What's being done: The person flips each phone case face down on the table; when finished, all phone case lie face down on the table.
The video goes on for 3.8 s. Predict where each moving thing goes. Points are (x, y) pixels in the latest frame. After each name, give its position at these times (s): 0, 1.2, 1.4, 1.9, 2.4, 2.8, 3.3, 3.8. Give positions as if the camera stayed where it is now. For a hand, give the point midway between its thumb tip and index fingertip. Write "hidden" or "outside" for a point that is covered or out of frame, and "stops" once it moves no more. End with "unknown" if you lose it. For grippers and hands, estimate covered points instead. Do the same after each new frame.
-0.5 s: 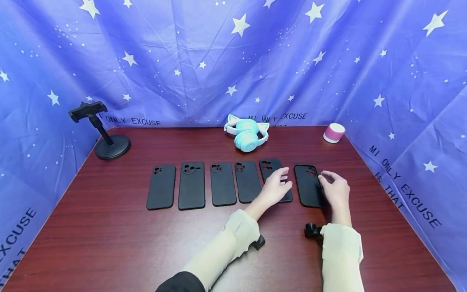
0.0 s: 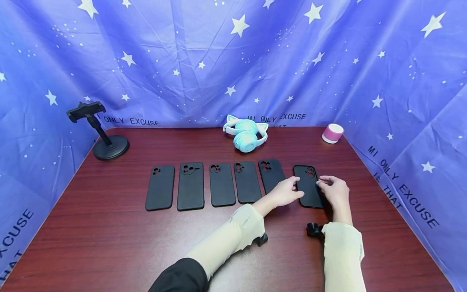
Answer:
black phone case: (308, 187) (308, 186) (310, 184) (306, 183) (304, 180) (305, 177) stops
right hand: (324, 180) (324, 181) (324, 181) (321, 176) (316, 173) (314, 171) (312, 171) (319, 171)

